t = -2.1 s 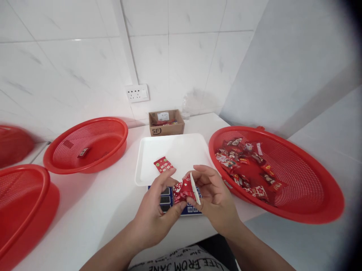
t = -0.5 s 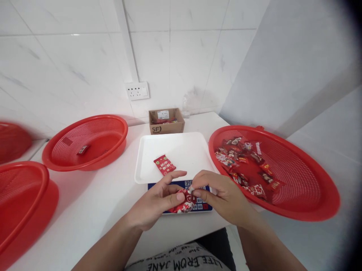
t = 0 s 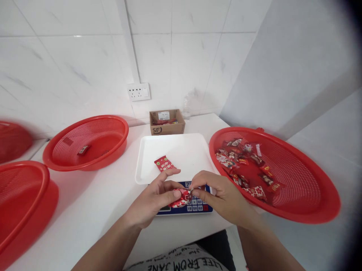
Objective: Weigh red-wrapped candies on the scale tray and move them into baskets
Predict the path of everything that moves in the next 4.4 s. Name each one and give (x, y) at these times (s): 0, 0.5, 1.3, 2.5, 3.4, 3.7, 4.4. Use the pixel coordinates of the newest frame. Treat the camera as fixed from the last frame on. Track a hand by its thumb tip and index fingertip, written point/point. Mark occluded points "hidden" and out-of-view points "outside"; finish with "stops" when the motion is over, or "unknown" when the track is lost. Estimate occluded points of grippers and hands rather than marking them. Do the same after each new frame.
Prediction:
red candy with white-edged wrapper: (182, 198) (181, 198) (184, 169) (178, 155) stops
left hand: (182, 191)/(180, 173) (186, 197)/(181, 174) (146, 168)/(147, 163) (133, 177)/(134, 170) (134, 177)/(135, 172) (134, 179)/(135, 173) (178, 191)/(172, 174)
right hand: (193, 189)/(192, 193) (190, 193)/(188, 196) (196, 167)/(196, 170) (250, 195)/(234, 178) (246, 191)/(234, 185) (247, 165)/(242, 159) (178, 187)/(174, 177)

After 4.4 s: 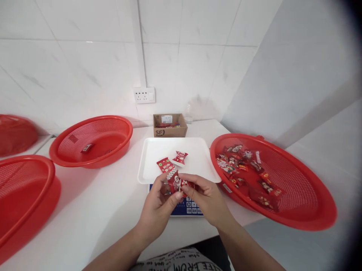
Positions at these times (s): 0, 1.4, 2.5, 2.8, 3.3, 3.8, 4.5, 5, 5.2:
red and white patterned candy: (183, 183) (193, 178) (193, 170) stops
dark red candy with checkered ends: (174, 181) (172, 189) (152, 183) (151, 183) (155, 184) (158, 185) (162, 188) (165, 193) (167, 195)
small orange-red candy: hidden hidden hidden hidden hidden hidden (244, 178) (178, 167) (177, 171)
left hand: (181, 190)/(176, 174) (169, 181)/(171, 175) (150, 175)/(152, 172) (149, 175)/(152, 173) (155, 176)/(155, 173) (158, 179)/(158, 175) (160, 180)/(158, 168) (178, 176)/(185, 175) (178, 179)/(184, 178)
right hand: (182, 187)/(178, 177) (195, 177)/(195, 166) unknown

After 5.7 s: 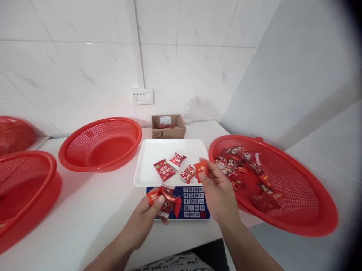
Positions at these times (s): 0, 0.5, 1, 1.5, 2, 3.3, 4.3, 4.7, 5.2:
dark red candy with checkered ends: (166, 203) (141, 200) (157, 194) (164, 193) (158, 188) (174, 214) (198, 174) stops
small orange-red candy: (201, 169) (197, 162) (192, 162) stops
small orange-red candy: (154, 196) (124, 198) (143, 198) (151, 201) (145, 200) (155, 217) (150, 198) (181, 226) (219, 207)
shiny maroon candy: (170, 197) (143, 195) (168, 196) (175, 197) (172, 195) (176, 176) stops
left hand: (165, 194)/(170, 201) (138, 195)/(141, 207) (158, 190)/(162, 194) (167, 194)/(167, 204) (159, 191)/(157, 204) (169, 215)/(169, 224) (159, 196)/(165, 194) (191, 235)/(192, 265) (151, 186)/(154, 182)
right hand: (198, 173)/(198, 164) (194, 162)/(192, 159) (173, 204)/(172, 179) (167, 202)/(169, 191) (172, 198)/(172, 188) (173, 229)/(166, 207) (208, 178)/(193, 163) (174, 238)/(158, 210) (205, 198)/(197, 196)

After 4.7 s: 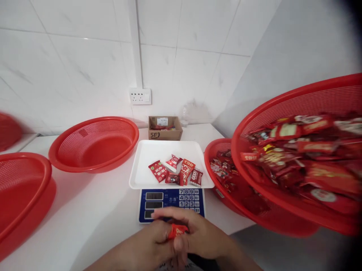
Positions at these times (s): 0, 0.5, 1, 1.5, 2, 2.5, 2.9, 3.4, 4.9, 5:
flat red candy packet with white lettering: (158, 171) (158, 171) (158, 171) (161, 172) (153, 166) (98, 142) stops
red candy with white-edged wrapper: (173, 163) (173, 163) (173, 163) (173, 163) (173, 163) (173, 163) (171, 158) hidden (77, 156) (77, 156)
small orange-red candy: (189, 164) (189, 164) (189, 164) (189, 164) (189, 164) (189, 164) (189, 164) (189, 164) (197, 172) (196, 175)
small orange-red candy: (178, 230) (215, 210) (221, 182) (216, 180) stops
left hand: (188, 239)/(187, 270) (148, 188)/(151, 185) (127, 159)/(129, 153) (162, 173)/(163, 157) (144, 158)/(149, 150) (160, 153)/(160, 147) (168, 160)/(172, 154) (141, 148)/(140, 142) (208, 196)/(202, 177) (206, 197)/(200, 182)
right hand: (171, 243)/(154, 213) (201, 201)/(194, 199) (212, 177)/(208, 170) (209, 176)/(205, 167) stops

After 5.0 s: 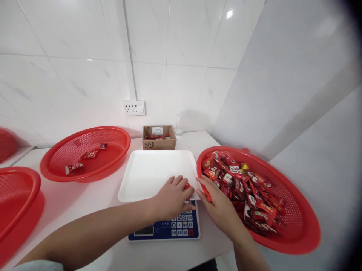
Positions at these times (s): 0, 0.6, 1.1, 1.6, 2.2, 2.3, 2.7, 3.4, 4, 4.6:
small orange-red candy: (187, 186) hidden hidden (78, 172) stops
small orange-red candy: (206, 193) (206, 192) (205, 192) (170, 194) (152, 197) (151, 198) (148, 181) (146, 178) (144, 183) (144, 183)
large red floral packet: hidden hidden hidden hidden hidden hidden hidden hidden (175, 195) (164, 207)
left hand: (197, 210)/(191, 193) (165, 168)/(158, 170) (108, 149)/(104, 145) (175, 198)/(172, 194) (157, 209)/(166, 197) (156, 210)/(165, 200) (149, 177)/(154, 182) (142, 179)/(150, 170) (166, 201)/(169, 213) (157, 209)/(160, 221)
right hand: (197, 189)/(195, 178) (198, 189)/(195, 180) (198, 188)/(196, 181) (167, 199)/(165, 175) (161, 199)/(166, 209) (160, 200)/(166, 211) (184, 195)/(183, 197) (219, 166)/(222, 162) (183, 197)/(182, 204) (161, 208)/(160, 209)

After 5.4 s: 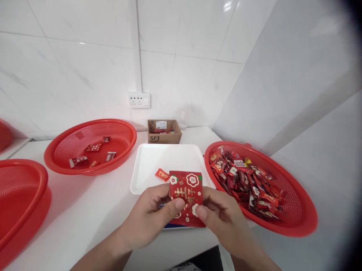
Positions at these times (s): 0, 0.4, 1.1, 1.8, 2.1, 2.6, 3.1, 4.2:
large red floral packet: (186, 198) (192, 202) (193, 205) (190, 201) (189, 195) (189, 199) (187, 200) (187, 209)
left hand: (186, 198)/(190, 208) (186, 204)/(182, 214) (192, 213)/(188, 225) (186, 202)/(180, 217) (193, 210)/(178, 225) (192, 215)/(178, 229) (182, 201)/(177, 229) (186, 198)/(182, 211)
right hand: (193, 205)/(185, 208) (189, 211)/(183, 224) (201, 217)/(189, 228) (188, 210)/(184, 228) (189, 203)/(187, 223) (186, 212)/(179, 232) (198, 203)/(196, 223) (193, 194)/(198, 213)

